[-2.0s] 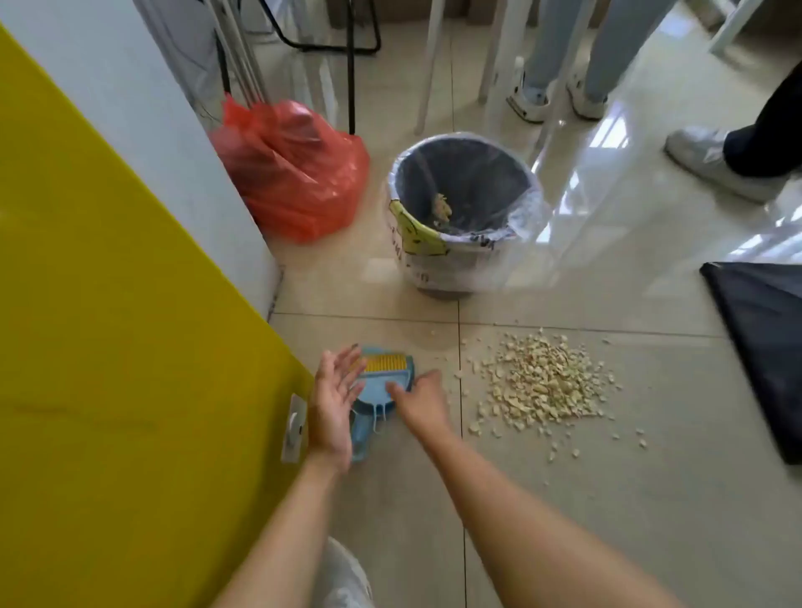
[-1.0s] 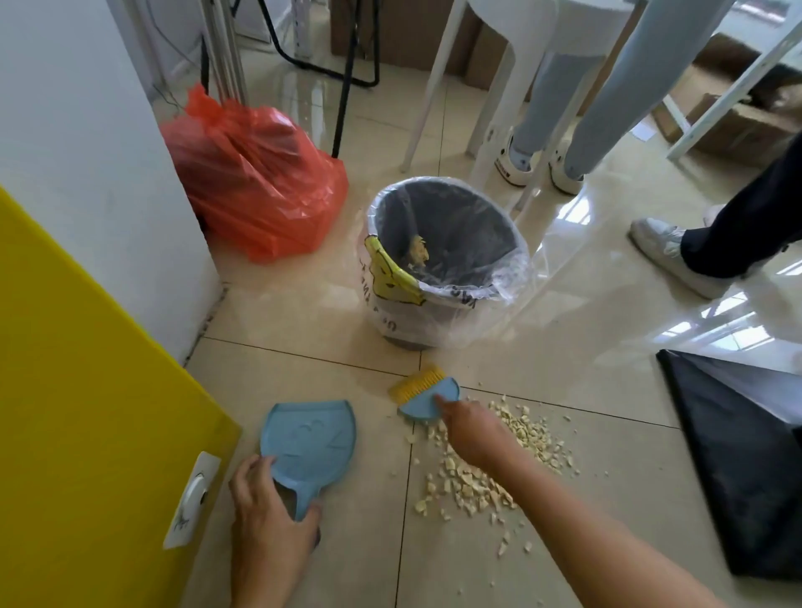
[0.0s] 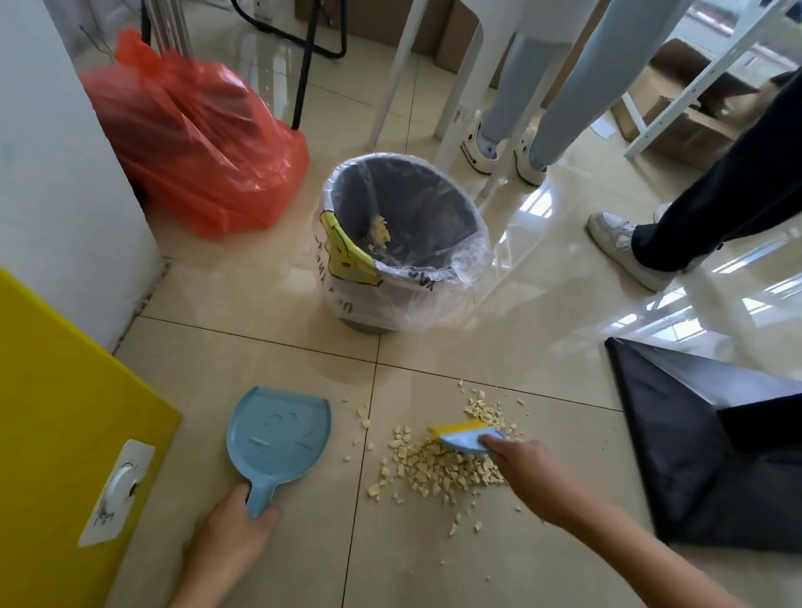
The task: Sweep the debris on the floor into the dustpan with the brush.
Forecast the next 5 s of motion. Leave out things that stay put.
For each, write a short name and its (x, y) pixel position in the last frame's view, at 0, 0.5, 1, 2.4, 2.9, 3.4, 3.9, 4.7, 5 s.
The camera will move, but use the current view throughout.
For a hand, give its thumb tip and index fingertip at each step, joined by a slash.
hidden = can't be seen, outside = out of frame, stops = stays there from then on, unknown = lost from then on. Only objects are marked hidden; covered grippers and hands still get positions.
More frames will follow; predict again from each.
blue plastic dustpan: (278, 439) (283, 441) (288, 454) (269, 449) (268, 449) (303, 486) (370, 474) (365, 505) (361, 516)
blue hand brush with yellow bristles: (466, 435) (488, 392) (491, 365) (412, 466) (356, 533) (506, 485) (616, 446) (502, 453) (607, 490)
pile of pale yellow debris: (449, 464) (448, 460) (449, 468) (437, 501) (462, 475) (444, 493) (450, 489) stops
left hand: (275, 502)/(258, 515) (273, 505)/(261, 509) (272, 525)/(254, 534) (254, 524)/(242, 541) (255, 528)/(251, 538) (258, 565)/(250, 555) (317, 503)/(315, 484) (303, 538)/(292, 531) (300, 545)/(298, 535)
right hand: (493, 449)/(479, 436) (505, 420)/(498, 427) (512, 385)/(512, 396) (449, 493)/(426, 452) (386, 508)/(389, 528) (533, 469)/(533, 484) (631, 450)/(618, 454) (529, 456)/(527, 462) (629, 505)/(617, 508)

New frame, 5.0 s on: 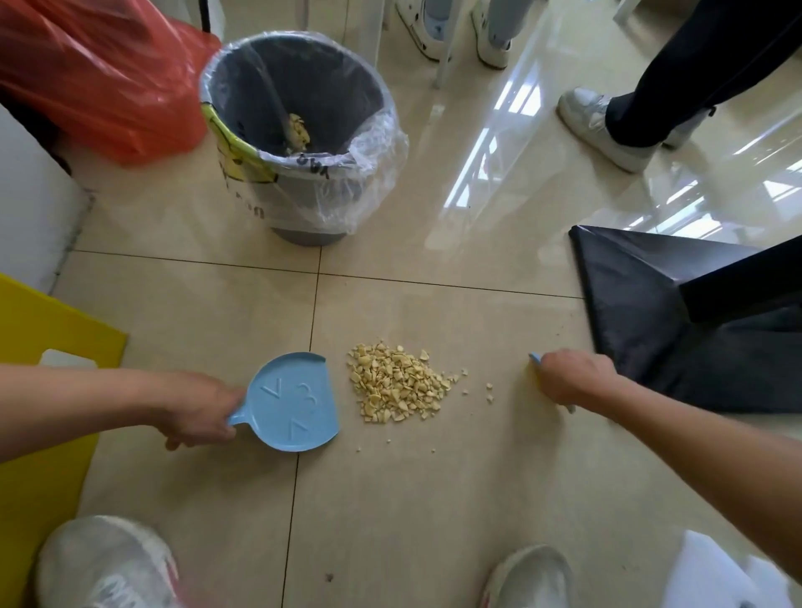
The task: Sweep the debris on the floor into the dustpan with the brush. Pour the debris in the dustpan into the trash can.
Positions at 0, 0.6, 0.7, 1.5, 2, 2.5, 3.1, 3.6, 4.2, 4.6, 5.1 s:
blue plastic dustpan: (291, 402) (292, 435) (289, 437) (265, 418) (254, 425) (266, 424) (302, 405) (351, 391) (353, 386) (387, 295) (261, 68)
blue hand brush with yellow bristles: (536, 362) (434, 372) (456, 354) (390, 478) (403, 409) (429, 447) (435, 367) (397, 354) (405, 344) (437, 225) (392, 31)
pile of pale yellow debris: (396, 382) (389, 384) (388, 383) (388, 383) (375, 370) (379, 380) (379, 380) (382, 378) (357, 384) (390, 292) (262, 50)
left hand: (229, 427)/(235, 422) (233, 450)/(244, 432) (228, 451)/(242, 433) (191, 422)/(199, 417) (186, 421)/(195, 416) (210, 426)/(212, 414) (262, 428)/(268, 424) (317, 412)/(307, 416) (315, 408)/(312, 407) (340, 315)/(330, 321) (241, 105)/(228, 133)
right hand: (557, 373)/(550, 379) (448, 367)/(456, 376) (468, 347)/(475, 353) (403, 455)/(408, 453) (414, 391)/(415, 389) (430, 427)/(425, 420) (453, 345)/(453, 353) (415, 368)/(422, 379) (434, 327)/(431, 338) (475, 210)/(484, 231) (435, 35)/(421, 50)

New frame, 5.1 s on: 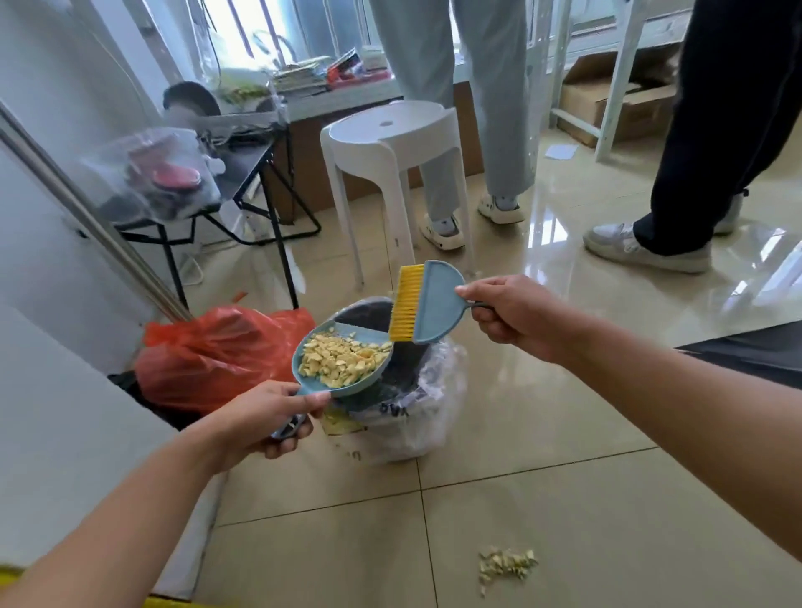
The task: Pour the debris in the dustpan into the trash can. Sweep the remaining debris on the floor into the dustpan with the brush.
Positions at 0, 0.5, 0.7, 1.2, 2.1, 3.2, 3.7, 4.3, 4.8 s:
blue plastic dustpan: (341, 360) (355, 358) (351, 387) (304, 391) (309, 380) outside outside outside outside
blue hand brush with yellow bristles: (427, 302) (394, 370) (401, 386) (371, 395) (374, 402) (581, 530) (459, 471) outside (558, 570)
pile of pale yellow debris: (341, 359) (367, 387) (364, 438) stops
left hand: (332, 394)/(325, 415) (331, 388)/(325, 383) (331, 417)/(322, 428) (294, 435)/(290, 457) (297, 418)/(276, 451) outside outside outside outside
right hand: (460, 293)/(453, 304) (404, 347)/(409, 356) (416, 366)/(423, 379) (393, 377)/(392, 383) (394, 379)/(396, 388) (601, 495)/(622, 512) (477, 488)/(458, 477) outside (581, 602)/outside

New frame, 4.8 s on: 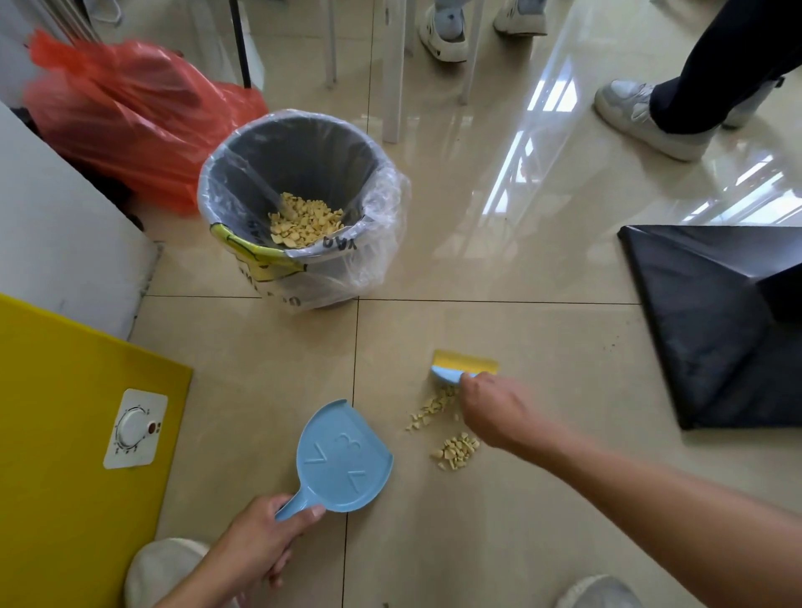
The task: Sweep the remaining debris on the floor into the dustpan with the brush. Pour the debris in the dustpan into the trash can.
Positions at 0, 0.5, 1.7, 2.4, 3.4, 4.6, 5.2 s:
blue plastic dustpan: (342, 459) (331, 465) (346, 447) (382, 439) (373, 457) (380, 484) (357, 362)
blue hand brush with yellow bristles: (461, 369) (468, 334) (435, 424) (468, 371) (379, 422) (411, 442) (390, 235)
left hand: (323, 505)/(305, 529) (309, 515)/(287, 540) (310, 494)/(305, 494) (350, 470)/(337, 482) (346, 491)/(337, 499) (342, 522)/(334, 524) (313, 409)/(311, 419)
right hand: (471, 390)/(471, 400) (493, 342)/(493, 352) (459, 409)/(457, 409) (484, 392)/(484, 397) (404, 437)/(417, 445) (434, 450)/(443, 459) (446, 227)/(473, 243)

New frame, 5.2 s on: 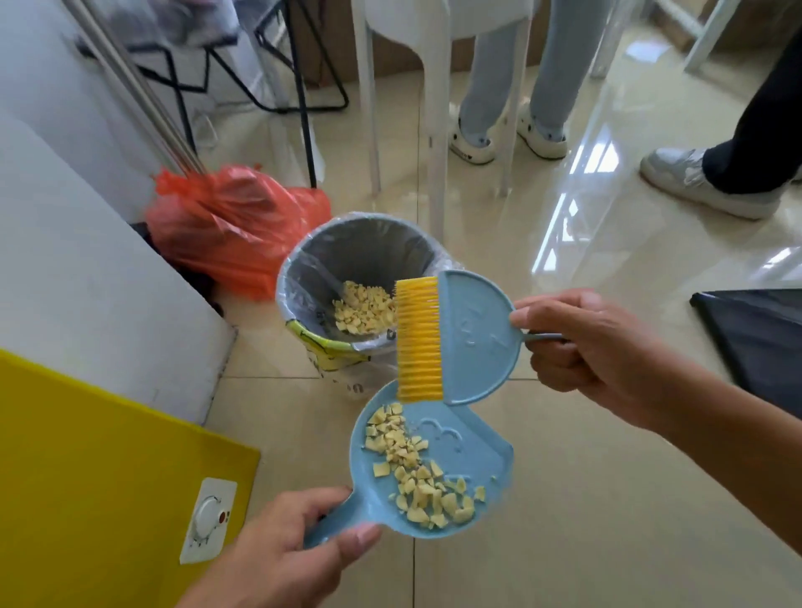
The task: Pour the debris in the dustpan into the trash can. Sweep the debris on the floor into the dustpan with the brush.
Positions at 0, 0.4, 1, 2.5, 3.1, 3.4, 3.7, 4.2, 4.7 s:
blue plastic dustpan: (426, 464) (327, 291) (328, 271) (308, 241) (264, 269) (296, 321) (270, 385) (264, 384) (241, 386)
blue hand brush with yellow bristles: (456, 338) (392, 269) (392, 273) (365, 263) (387, 280) (422, 415) outside (433, 487) (387, 502)
left hand: (386, 520)/(380, 525) (304, 328)/(295, 352) (315, 318)/(312, 335) (296, 285)/(298, 276) (244, 320)/(263, 335) (275, 388)/(280, 417) (252, 458)/(264, 496) (245, 461)/(261, 496) (230, 463)/(246, 493)
right hand: (511, 327)/(542, 348) (442, 275)/(465, 282) (436, 276)/(448, 293) (383, 258)/(386, 274) (406, 275)/(410, 293) (460, 382)/(461, 404) outside (454, 458)/(459, 460) (406, 481)/(409, 491)

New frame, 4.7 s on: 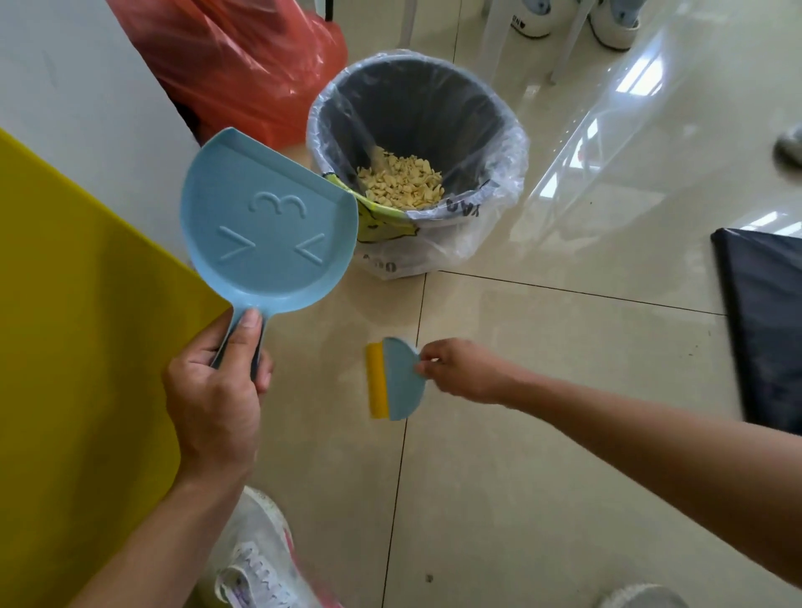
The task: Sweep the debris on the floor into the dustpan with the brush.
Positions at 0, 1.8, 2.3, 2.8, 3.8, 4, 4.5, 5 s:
blue plastic dustpan: (268, 226) (441, 361) (464, 370) (468, 374) (437, 446) (444, 457) (454, 454) (439, 461)
blue hand brush with yellow bristles: (395, 379) (675, 373) (621, 393) outside (578, 384) (576, 406) (500, 430) (465, 472)
left hand: (251, 312)/(272, 343) (395, 410)/(387, 421) (426, 414)/(412, 423) (422, 416)/(424, 440) (388, 464)/(386, 500) (394, 476)/(387, 502) (405, 471)/(395, 503) (399, 479)/(389, 505)
right hand: (418, 362)/(417, 371) (698, 370)/(708, 392) (640, 416)/(646, 431) outside (596, 410)/(605, 426) (585, 432)/(586, 442) (522, 434)/(533, 454) (487, 468)/(505, 492)

